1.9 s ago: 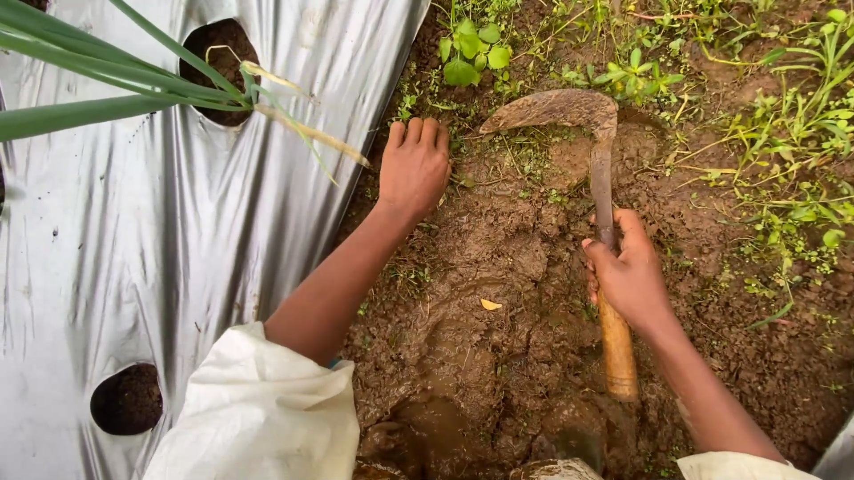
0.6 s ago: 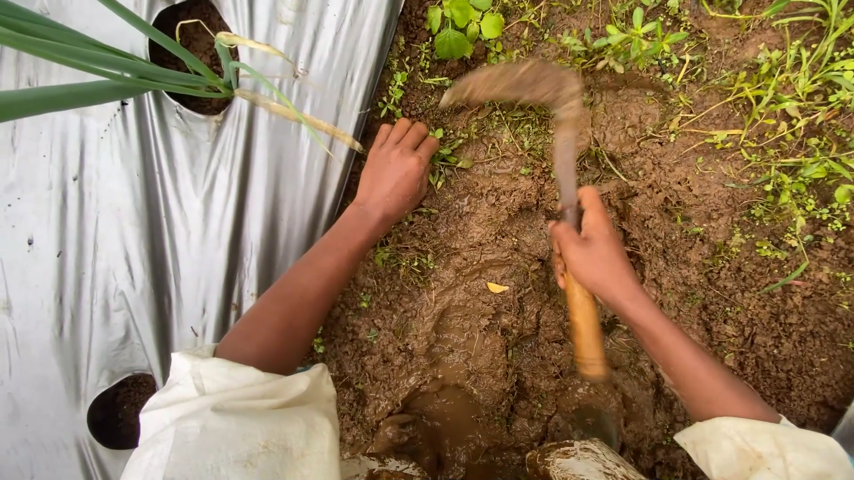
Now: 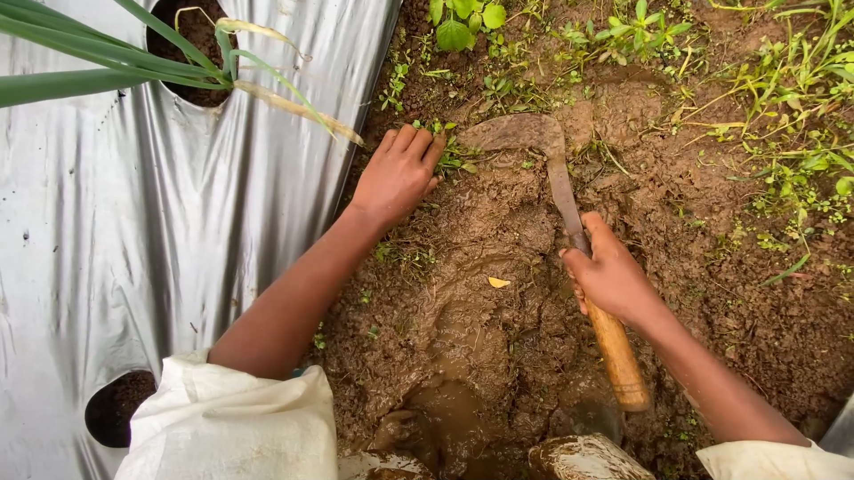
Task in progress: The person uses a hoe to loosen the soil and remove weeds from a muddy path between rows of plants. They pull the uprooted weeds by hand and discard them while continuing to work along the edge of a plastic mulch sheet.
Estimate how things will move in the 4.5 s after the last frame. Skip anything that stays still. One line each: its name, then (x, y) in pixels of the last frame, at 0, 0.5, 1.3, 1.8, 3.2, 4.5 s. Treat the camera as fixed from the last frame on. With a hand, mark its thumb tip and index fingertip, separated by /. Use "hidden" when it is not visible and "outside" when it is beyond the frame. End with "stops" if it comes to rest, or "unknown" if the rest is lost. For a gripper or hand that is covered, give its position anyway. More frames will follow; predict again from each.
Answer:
curved sickle hoe with wooden handle: (572, 224) (574, 233) (622, 255) (662, 234) (567, 187) (568, 193)
bunch of leafy green weeds: (454, 155) (456, 160) (470, 198) (462, 208) (400, 233) (400, 233)
left hand: (434, 182)/(442, 140) (430, 159)/(432, 160) (429, 206)/(454, 201) (422, 223)/(453, 206) (401, 155)/(402, 151) (400, 178)/(399, 175)
right hand: (574, 258)/(567, 235) (581, 269)/(575, 245) (622, 288)/(616, 267) (651, 267)/(655, 259) (548, 221)/(550, 195) (555, 222)/(554, 200)

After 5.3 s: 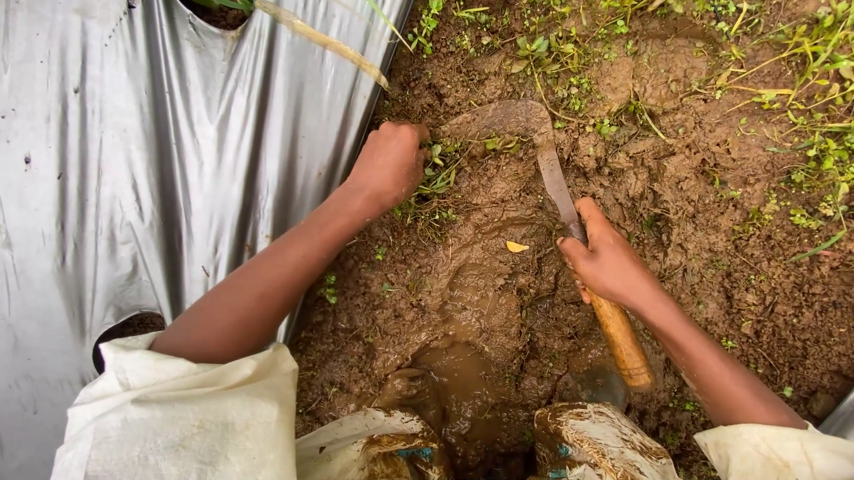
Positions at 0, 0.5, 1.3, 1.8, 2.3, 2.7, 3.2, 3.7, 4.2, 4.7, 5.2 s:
curved sickle hoe with wooden handle: (567, 213) (579, 246) (674, 187) (677, 180) (655, 208) (602, 241) (666, 182) (656, 187) (618, 180) (587, 211) (583, 247)
bunch of leafy green weeds: (432, 184) (436, 185) (452, 189) (452, 189) (454, 207) (453, 227) (436, 218) (426, 212) (426, 212) (426, 212) (448, 214)
left hand: (425, 158)/(428, 153) (453, 221)/(458, 188) (500, 166)/(510, 151) (446, 149)/(464, 150) (432, 178)/(436, 176) (457, 214)/(459, 187) (472, 218)/(451, 201) (438, 144)/(442, 138) (429, 144)/(438, 140) (419, 160)/(429, 162) (439, 207)/(435, 190)
right hand: (568, 247)/(559, 226) (583, 272)/(590, 229) (665, 220)/(663, 196) (660, 216)/(667, 197) (644, 238)/(646, 215) (607, 272)/(594, 244) (655, 216)/(660, 204) (643, 219)/(643, 195) (596, 224)/(598, 194) (583, 242)/(575, 215) (587, 265)/(577, 245)

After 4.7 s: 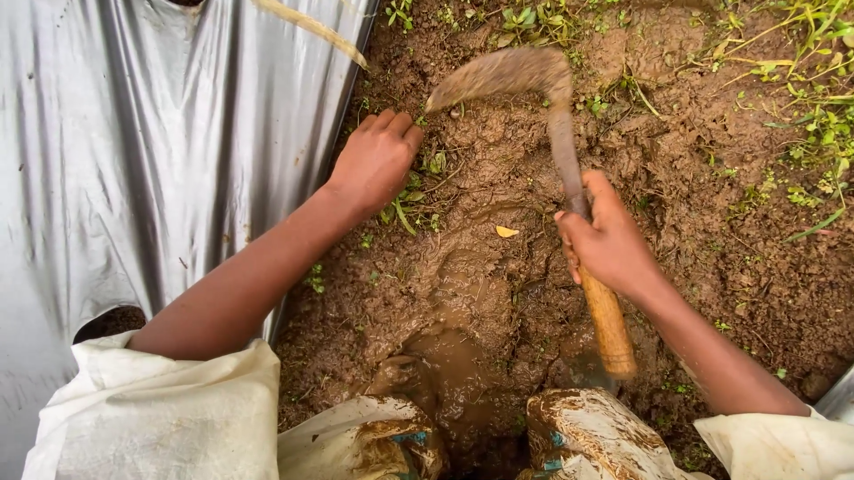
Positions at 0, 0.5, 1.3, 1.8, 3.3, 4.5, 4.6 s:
curved sickle hoe with wooden handle: (572, 191) (568, 228) (737, 110) (718, 114) (761, 120) (766, 214) (777, 221)
bunch of leafy green weeds: (411, 197) (429, 196) (380, 163) stops
clump of small muddy weeds: hidden hidden (583, 52) (583, 52) (583, 52) (594, 109) (598, 117)
left hand: (400, 142)/(412, 144) (422, 190)/(419, 173) (534, 82)/(551, 38) (531, 41)/(542, 33) (528, 73)/(549, 61) (528, 106)/(559, 112) (542, 114)/(566, 117)
right hand: (569, 223)/(561, 196) (572, 247)/(562, 226) (701, 149)/(710, 118) (687, 148)/(698, 131) (732, 148)/(742, 127) (745, 242)/(732, 224) (750, 251)/(750, 242)

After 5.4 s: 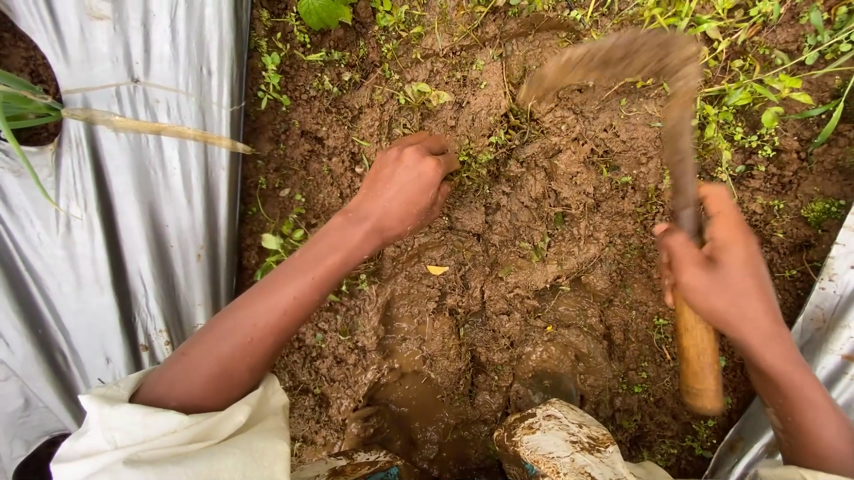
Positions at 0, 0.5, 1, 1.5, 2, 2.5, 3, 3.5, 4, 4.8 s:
curved sickle hoe with wooden handle: (685, 200) (671, 237) (620, 243) (630, 265) (484, 272) (464, 283) (599, 186) (609, 176) (605, 173) (540, 140)
clump of small muddy weeds: (474, 164) (457, 164) (457, 153) (434, 173) (272, 242) (323, 266) stops
left hand: (433, 185)/(453, 168) (412, 188)/(434, 167) (439, 174)/(438, 153) (413, 184)/(413, 161) (268, 251)/(271, 241) (333, 297)/(329, 252) (366, 243)/(353, 220) (384, 108)/(386, 96) (358, 67)/(365, 61) (304, 87)/(333, 72)
right hand: (667, 232)/(670, 219) (661, 267)/(662, 251) (614, 267)/(604, 250) (629, 291)/(640, 236) (480, 305)/(461, 271) (479, 306)/(458, 272) (585, 215)/(587, 194) (599, 202)/(594, 182) (593, 198)/(591, 180) (532, 165)/(530, 154)

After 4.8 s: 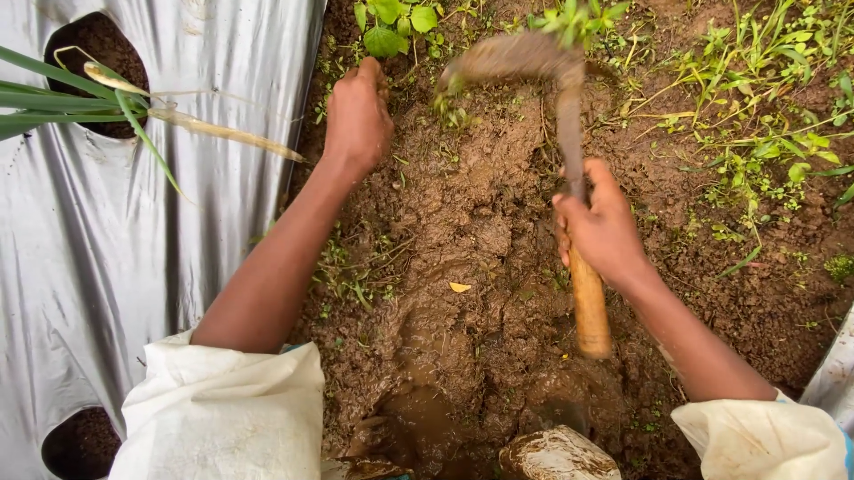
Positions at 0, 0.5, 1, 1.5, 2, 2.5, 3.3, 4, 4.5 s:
curved sickle hoe with wooden handle: (574, 173) (549, 151) (547, 151) (554, 159) (559, 171) (594, 168) (601, 185) (570, 194) (557, 197)
left hand: (356, 105)/(384, 95) (371, 89)/(389, 102) (373, 129)/(396, 124) (381, 137)/(390, 133) (390, 148)/(397, 142) (456, 147)/(463, 96) (403, 137)/(422, 119) (401, 139)/(417, 147) (401, 168)/(398, 159)
right hand: (564, 196)/(563, 185) (531, 177)/(534, 159) (530, 179)/(535, 163) (541, 189)/(536, 166) (550, 196)/(545, 174) (582, 192)/(582, 173) (589, 211)/(590, 199) (559, 228)/(554, 205) (548, 227)/(542, 202)

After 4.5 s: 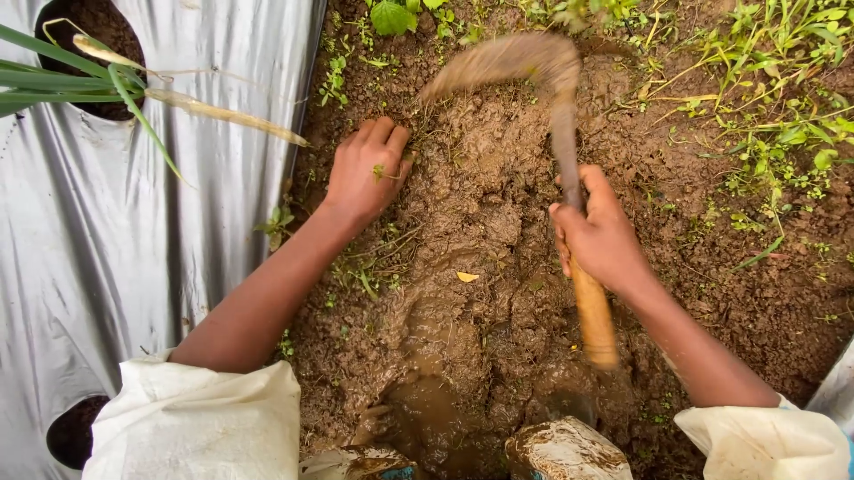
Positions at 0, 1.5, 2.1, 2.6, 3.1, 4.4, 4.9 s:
curved sickle hoe with wooden handle: (570, 183) (498, 277) (503, 272) (732, 162) (757, 130) (762, 116) (744, 125)
clump of small muddy weeds: (366, 269) (348, 278) (376, 265) hidden hidden hidden hidden
left hand: (406, 153)/(404, 144) (329, 306)/(333, 253) (373, 294)/(370, 241) (448, 227)/(446, 195) (583, 64)/outside (525, 54)/(517, 65) (474, 67)/(456, 81)
right hand: (560, 214)/(554, 188) (514, 312)/(504, 266) (518, 298)/(500, 268) (704, 196)/(703, 164) (725, 159)/(733, 132) (720, 153)/(733, 117) (712, 151)/(722, 115)

